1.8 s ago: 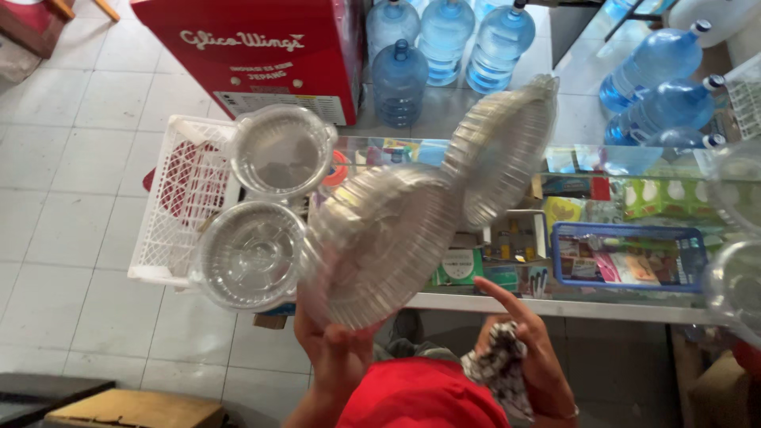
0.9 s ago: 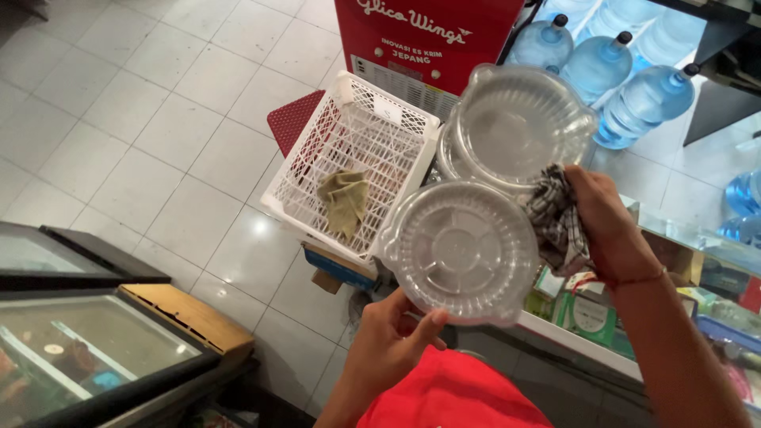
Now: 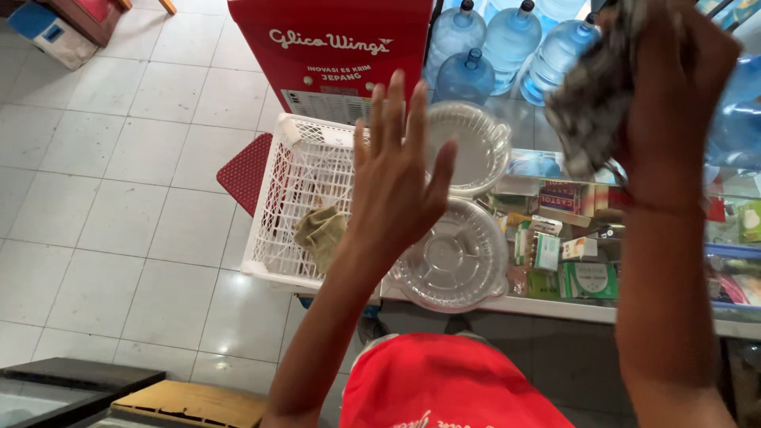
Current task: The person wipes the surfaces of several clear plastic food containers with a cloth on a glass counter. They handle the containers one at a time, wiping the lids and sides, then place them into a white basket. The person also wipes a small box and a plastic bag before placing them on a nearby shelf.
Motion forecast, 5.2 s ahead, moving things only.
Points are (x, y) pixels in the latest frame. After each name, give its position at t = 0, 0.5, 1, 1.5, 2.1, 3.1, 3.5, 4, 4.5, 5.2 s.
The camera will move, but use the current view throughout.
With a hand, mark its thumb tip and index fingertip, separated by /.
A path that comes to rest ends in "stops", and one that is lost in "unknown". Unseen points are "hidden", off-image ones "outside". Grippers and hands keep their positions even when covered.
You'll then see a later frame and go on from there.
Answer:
clear plastic clamshell container: outside outside outside outside outside (563, 229) (565, 195) (555, 209) (558, 212) (567, 206)
black and white checkered cloth: (597, 93) (461, 152) (603, 271) outside outside outside outside (704, 242) (691, 241) (704, 238)
left hand: (447, 156)/(413, 101) (442, 169)/(423, 135) (463, 177)/(448, 145) (714, 412)/(741, 394) outside/(749, 272) (717, 256)/(690, 209) (711, 304)/(690, 233) (687, 314)/(657, 230) (666, 313)/(642, 227) (673, 312)/(632, 224)
right hand: (635, 38)/(615, 44) (464, 98)/(471, 119) (640, 225)/(623, 215) outside outside outside outside (686, 242)/(700, 216) (678, 234)/(685, 208) (689, 248)/(686, 220)

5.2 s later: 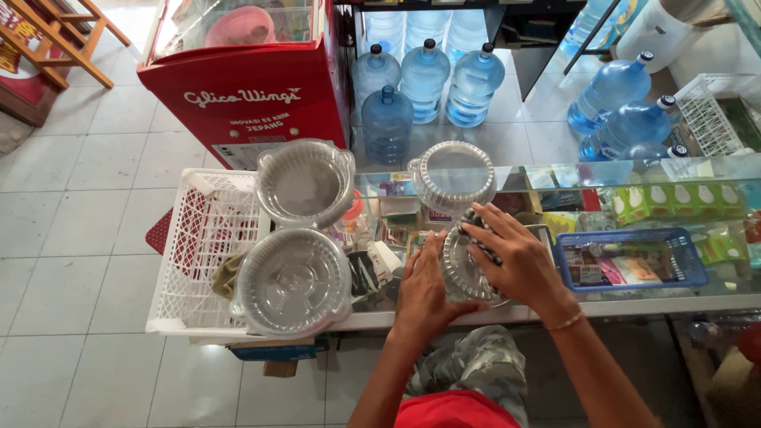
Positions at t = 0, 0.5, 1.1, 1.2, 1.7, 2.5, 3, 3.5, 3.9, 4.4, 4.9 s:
black and white checkered cloth: (479, 238) (484, 255) (489, 261) (498, 241) (477, 264) (507, 230) (477, 237) (495, 269) (491, 264) (483, 236) (488, 206)
left hand: (483, 311)/(433, 233) (480, 310)/(424, 230) (480, 310)/(428, 230) (484, 312)/(431, 231) (480, 309)/(425, 228) (482, 310)/(429, 228) (476, 314)/(429, 235) (483, 310)/(423, 228) (479, 310)/(421, 226) (482, 310)/(435, 228) (483, 305)/(463, 235)
right hand: (469, 248)/(464, 224) (472, 260)/(465, 239) (475, 270)/(468, 249) (486, 251)/(480, 230) (464, 273)/(456, 253) (499, 230)/(501, 206) (459, 239)/(458, 216) (478, 288)/(463, 267) (473, 304)/(462, 292) (454, 250)/(449, 217) (483, 210)/(480, 190)

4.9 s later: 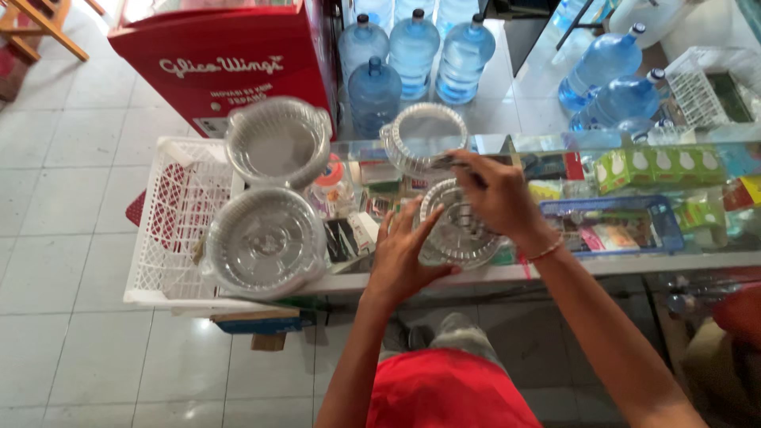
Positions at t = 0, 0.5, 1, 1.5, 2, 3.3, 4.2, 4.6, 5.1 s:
clear plastic clamshell container: (442, 181) (439, 186) (450, 184) (450, 188) (455, 189) (462, 189) (462, 184) (461, 184) (456, 178)
black and white checkered cloth: (461, 172) (415, 145) (471, 153) (516, 205) (473, 222) (490, 211) (519, 200) (479, 246) (441, 206)
left hand: (457, 270)/(436, 202) (456, 266)/(438, 206) (459, 273)/(444, 210) (483, 278)/(442, 212) (480, 274)/(433, 199) (487, 277)/(430, 198) (489, 275)/(428, 193) (478, 276)/(423, 192) (480, 270)/(405, 197)
right hand: (456, 176)/(453, 157) (394, 144)/(394, 128) (473, 162)/(450, 142) (520, 203)/(521, 179) (455, 240)/(456, 205) (485, 189)/(477, 193) (511, 187)/(510, 188) (466, 248)/(465, 240) (442, 216)/(438, 187)

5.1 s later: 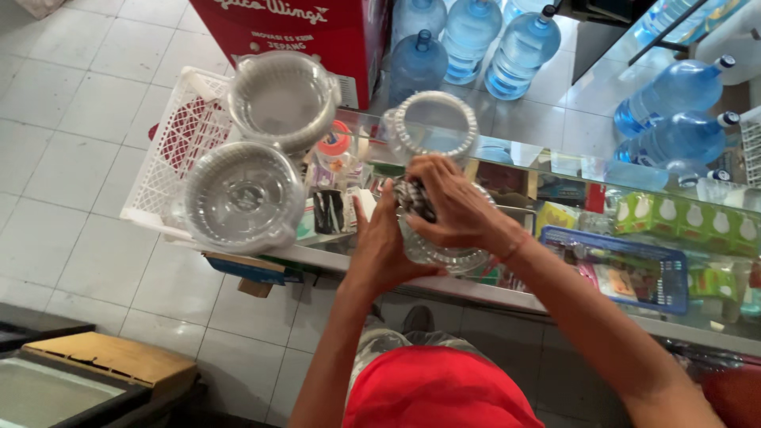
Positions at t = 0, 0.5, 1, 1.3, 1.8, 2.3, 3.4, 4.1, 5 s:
clear plastic clamshell container: (441, 175) (436, 173) (474, 183) (496, 189) (481, 185) (489, 184) (480, 255) (474, 240) (473, 240)
black and white checkered cloth: (415, 200) (414, 193) (441, 214) (447, 220) (468, 252) (602, 245) (609, 262) (469, 172) (465, 178)
left hand: (443, 274)/(383, 182) (439, 272)/(371, 193) (415, 283)/(426, 204) (467, 247)/(470, 172) (494, 225)/(478, 211) (497, 287)/(506, 213) (486, 358)/(489, 278) (474, 237)/(421, 156) (473, 237)/(426, 159)
right hand: (414, 211)/(416, 180) (399, 235)/(398, 226) (419, 284)/(424, 270) (430, 292)/(428, 274) (447, 303)/(454, 292) (576, 259)/(581, 249) (588, 261)/(593, 252) (445, 176)/(455, 141) (448, 193)/(446, 155)

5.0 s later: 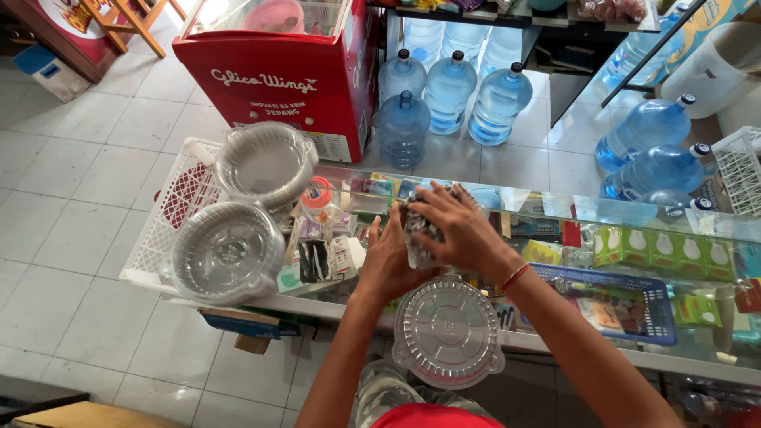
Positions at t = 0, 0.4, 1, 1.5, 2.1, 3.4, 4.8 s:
clear plastic clamshell container: (444, 278) (442, 281) (441, 281) (442, 280) (445, 280) (449, 270) (486, 273)
black and white checkered cloth: (430, 220) (438, 215) (462, 221) (468, 227) (425, 240) (470, 198) (446, 266)
left hand: (444, 275)/(397, 204) (446, 277)/(402, 205) (448, 281)/(400, 205) (446, 276)/(399, 205) (440, 271)/(383, 198) (444, 264)/(413, 208) (434, 280)/(423, 241)
right hand: (416, 234)/(413, 200) (430, 222)/(427, 194) (454, 223)/(462, 196) (458, 229)/(462, 204) (418, 259)/(407, 248) (472, 180)/(478, 159) (441, 257)/(448, 231)

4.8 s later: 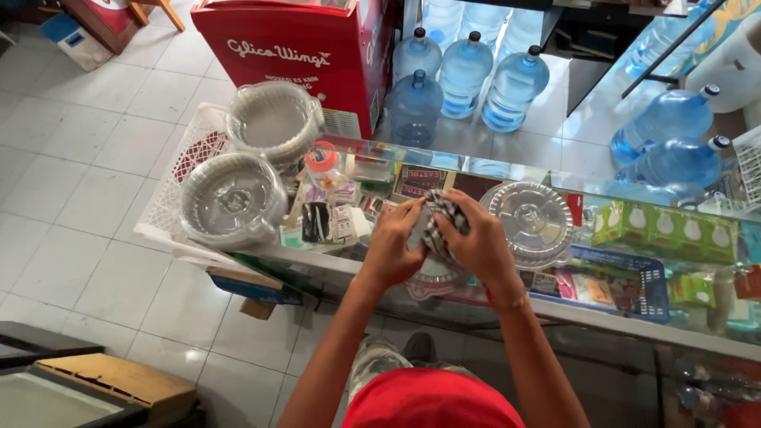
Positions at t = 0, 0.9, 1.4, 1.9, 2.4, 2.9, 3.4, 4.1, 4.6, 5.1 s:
clear plastic clamshell container: (482, 235) (457, 224) (449, 219) (450, 219) (453, 216) (455, 216) (454, 216) (451, 216) (456, 219) (450, 213)
black and white checkered cloth: (442, 226) (447, 266) (449, 265) (450, 258) (448, 270) (444, 298) (438, 306) (451, 276) (464, 291) (476, 309)
left hand: (431, 241)/(422, 203) (422, 252)/(427, 211) (427, 255)/(420, 215) (427, 259)/(421, 219) (421, 255)/(421, 218) (413, 250)/(421, 218) stops
right hand: (438, 217)/(446, 193) (448, 267)/(454, 240) (448, 266)/(454, 236) (448, 250)/(455, 227) (449, 275)/(453, 251) (437, 317)/(436, 285) (433, 323)/(429, 290) (443, 290)/(446, 259) (468, 318)/(453, 282) (478, 310)/(473, 280)

